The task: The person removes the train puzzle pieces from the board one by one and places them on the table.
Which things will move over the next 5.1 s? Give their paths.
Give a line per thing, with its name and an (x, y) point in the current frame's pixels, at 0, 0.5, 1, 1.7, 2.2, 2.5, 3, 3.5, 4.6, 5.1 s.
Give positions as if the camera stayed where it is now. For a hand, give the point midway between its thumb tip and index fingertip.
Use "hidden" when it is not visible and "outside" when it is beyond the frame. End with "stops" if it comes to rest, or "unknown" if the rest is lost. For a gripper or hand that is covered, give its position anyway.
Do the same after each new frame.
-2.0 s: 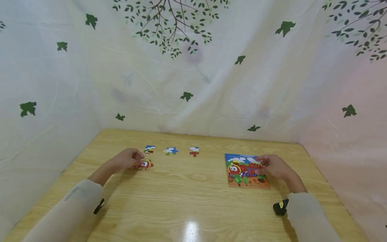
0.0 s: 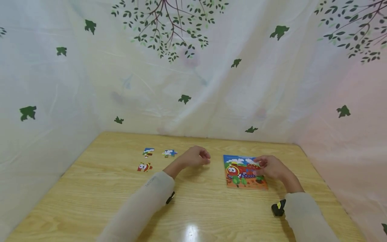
left hand: (211, 160) (231, 168) (239, 174) (241, 177) (241, 176) (241, 176) (241, 175) (240, 174) stops

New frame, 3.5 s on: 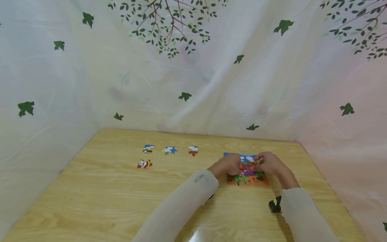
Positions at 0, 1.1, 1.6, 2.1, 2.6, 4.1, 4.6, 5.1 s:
red puzzle piece with purple wheel: (246, 169) (244, 167) (245, 167) (243, 166) (240, 166) (184, 158) (168, 158) (167, 161)
left hand: (241, 172) (240, 171) (241, 169) (239, 168) (237, 166) (180, 159) (165, 159) (164, 163)

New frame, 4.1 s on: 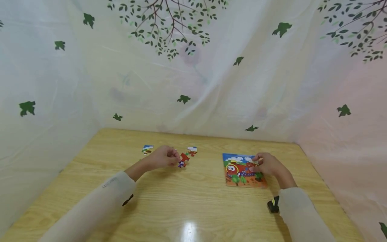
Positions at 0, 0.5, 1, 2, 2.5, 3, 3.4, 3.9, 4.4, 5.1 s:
red puzzle piece with purple wheel: (183, 160) (167, 160) (167, 162) stops
left hand: (179, 161) (164, 161) (164, 165) (171, 162) (195, 159) (219, 160) (232, 163) (241, 164) (247, 171) (248, 173)

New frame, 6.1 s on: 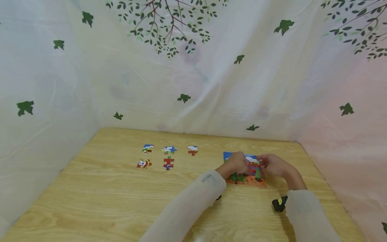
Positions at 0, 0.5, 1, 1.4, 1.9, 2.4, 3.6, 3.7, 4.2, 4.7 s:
red puzzle piece with green edge: (255, 170) (251, 166) (241, 160) (228, 157) (205, 157) (189, 161) (191, 165) stops
left hand: (248, 172) (245, 165) (237, 159) (224, 155) (202, 155) (184, 159) (198, 163) (204, 164) (230, 172) (234, 177)

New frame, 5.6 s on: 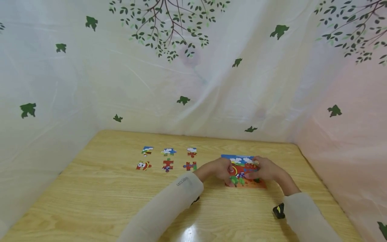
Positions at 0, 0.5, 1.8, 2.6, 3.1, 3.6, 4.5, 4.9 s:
orange corner puzzle piece with cactus: (233, 181) (233, 181) (213, 164) (177, 162) (152, 172) (138, 179) stops
left hand: (233, 178) (233, 178) (214, 161) (177, 159) (153, 167) (139, 174) (140, 173) (167, 166)

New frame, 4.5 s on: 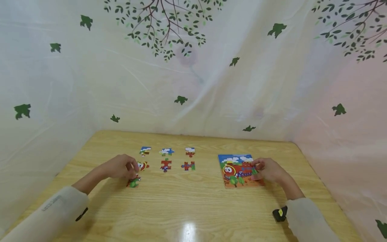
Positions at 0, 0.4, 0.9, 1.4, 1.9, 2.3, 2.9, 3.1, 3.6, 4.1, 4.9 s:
left hand: (137, 174) (165, 166) (189, 168) (205, 169) (222, 173) (232, 177) (235, 179) (236, 180) (236, 181) (237, 179) (233, 178)

